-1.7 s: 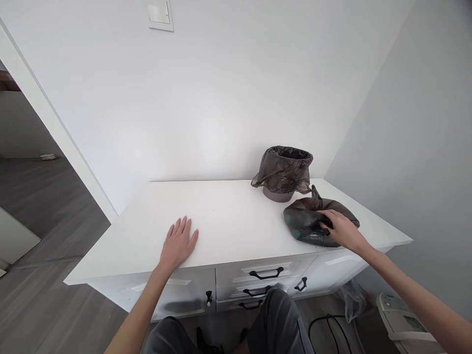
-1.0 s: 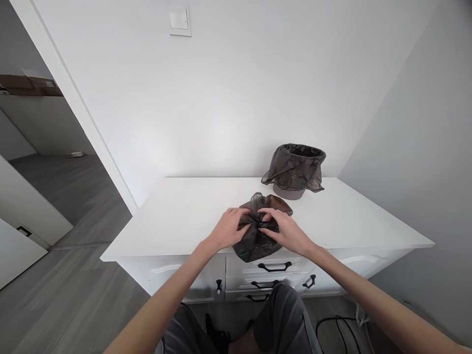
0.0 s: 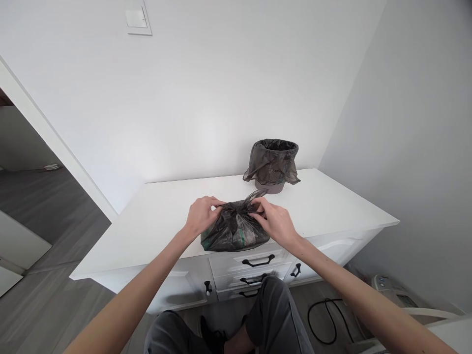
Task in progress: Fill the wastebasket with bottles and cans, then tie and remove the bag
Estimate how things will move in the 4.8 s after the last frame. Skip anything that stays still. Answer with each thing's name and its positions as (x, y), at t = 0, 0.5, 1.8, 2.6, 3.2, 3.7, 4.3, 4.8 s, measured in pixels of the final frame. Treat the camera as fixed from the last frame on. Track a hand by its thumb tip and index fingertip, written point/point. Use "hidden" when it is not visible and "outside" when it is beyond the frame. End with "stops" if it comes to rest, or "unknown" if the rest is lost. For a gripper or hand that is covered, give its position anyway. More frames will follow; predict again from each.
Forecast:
dark translucent plastic bag: (236, 226) (235, 222) (233, 224) (236, 230) (224, 237) (218, 237) (219, 228) (216, 229)
left hand: (220, 207)/(229, 206) (208, 201)/(211, 196) (224, 203)/(231, 204) (214, 210)/(214, 193) (200, 242)/(197, 247) (193, 240)/(196, 231) (200, 237)/(202, 227) (198, 240)/(195, 244)
right hand: (253, 214)/(251, 205) (275, 202)/(272, 194) (262, 231)/(254, 224) (262, 272)/(254, 264) (251, 257)/(240, 255) (242, 275)/(237, 245) (253, 219)/(249, 215) (253, 217)/(248, 217)

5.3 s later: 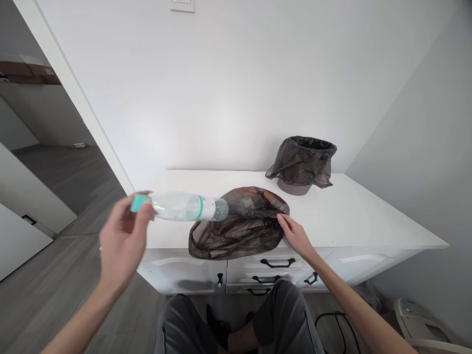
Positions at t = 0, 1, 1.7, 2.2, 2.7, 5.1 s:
clear bottle with teal cap: (181, 206) (173, 183) stops
clear bottle with teal cap: hidden hidden hidden (228, 210) (153, 199) (148, 202)
right hand: (279, 217)/(273, 216) (276, 217)/(272, 217) (277, 219)/(273, 218) (278, 218)/(274, 217) (276, 221)/(273, 219) (251, 224)/(244, 213)

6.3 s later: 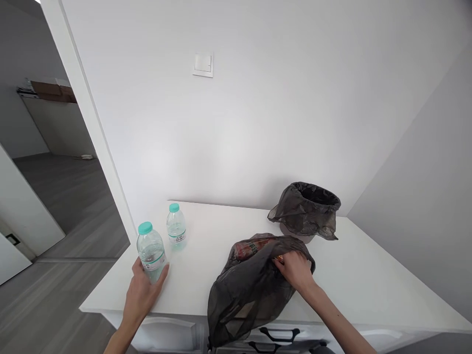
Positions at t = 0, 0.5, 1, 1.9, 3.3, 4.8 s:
dark translucent plastic bag: (254, 283) (254, 291) (254, 292) (270, 275) (260, 288) (257, 286)
clear bottle with teal cap: (151, 252) (155, 250) (161, 238) stops
orange soda can: hidden (274, 283) (269, 285) (219, 323) (151, 267) (151, 267)
orange soda can: hidden hidden hidden hidden (278, 301) (179, 320)
left hand: (167, 263)/(144, 256) (165, 270)/(141, 254) (160, 270)/(143, 259) (222, 343)/(207, 297) (162, 299)/(138, 286) (218, 349)/(185, 323)
right hand: (277, 258)/(279, 257) (280, 290)/(277, 275) (274, 304)/(269, 273) (255, 348)/(248, 304) (291, 326)/(288, 301) outside

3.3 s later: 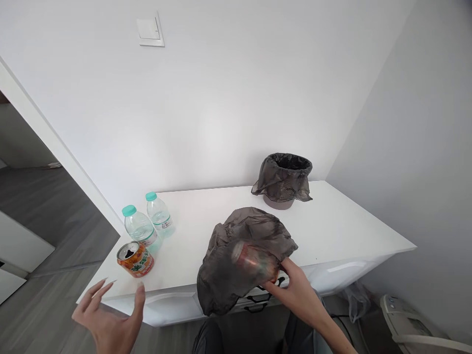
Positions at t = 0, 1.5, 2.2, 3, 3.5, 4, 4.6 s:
dark translucent plastic bag: (242, 256) (242, 255) (242, 255) (242, 255) (242, 257) (236, 296) (235, 309)
orange soda can: (256, 262) (166, 295) (177, 247) (169, 240) stops
left hand: (145, 283)/(118, 277) (198, 308)/(167, 296) (194, 259)/(167, 250) (191, 256)/(186, 250) (190, 263)/(190, 255) (206, 276)/(207, 259) (212, 271)/(215, 272)
right hand: (264, 278)/(263, 259) outside/(266, 319) outside/(254, 328) outside/(245, 325) (266, 263)/(263, 245) outside (251, 305)/(237, 261)

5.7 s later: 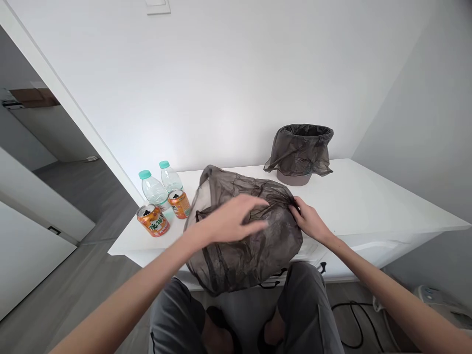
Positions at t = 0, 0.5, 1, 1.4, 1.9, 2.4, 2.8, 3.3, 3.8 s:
dark translucent plastic bag: (242, 228) (253, 232) (251, 232) (256, 220) (255, 220) (265, 233) (238, 231) (242, 227) (242, 226)
left hand: (260, 225)/(262, 205) (230, 291)/(242, 244) (208, 259)/(229, 242) (213, 211)/(209, 196) (249, 232)/(250, 217) (242, 232)/(250, 220) (237, 255)/(240, 255) (236, 258)/(242, 242) (220, 224)/(222, 232)
right hand: (289, 206)/(285, 202) (305, 254)/(290, 226) (300, 243)/(284, 227) (291, 222)/(307, 234) (291, 225)/(295, 216) (273, 240)/(270, 233) (245, 212)/(242, 208) (245, 218)/(243, 217) (251, 228)/(249, 226)

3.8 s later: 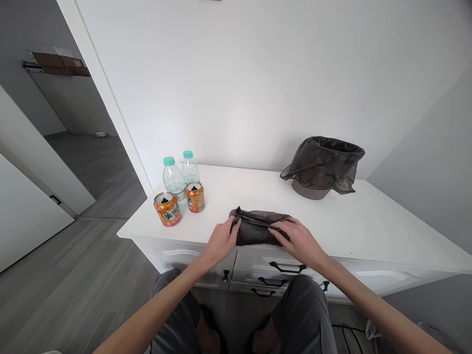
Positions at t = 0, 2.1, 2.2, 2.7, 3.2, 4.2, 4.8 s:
dark translucent plastic bag: (260, 227) (334, 223) (349, 221) stops
small wastebasket with dark liner: (323, 167) (323, 167) (323, 167) (323, 167) (323, 167) (309, 169) (264, 181)
left hand: (239, 221)/(239, 230) (231, 219)/(233, 220) (231, 220)/(233, 220) (233, 220)/(234, 221) (232, 223)/(233, 224) (228, 222)/(230, 225) (228, 219)/(229, 221)
right hand: (272, 231)/(267, 229) (348, 217)/(353, 213) (363, 215)/(367, 207) (326, 218)/(336, 212) (338, 202)/(342, 189) (315, 157)/(320, 153) (282, 175)/(283, 170)

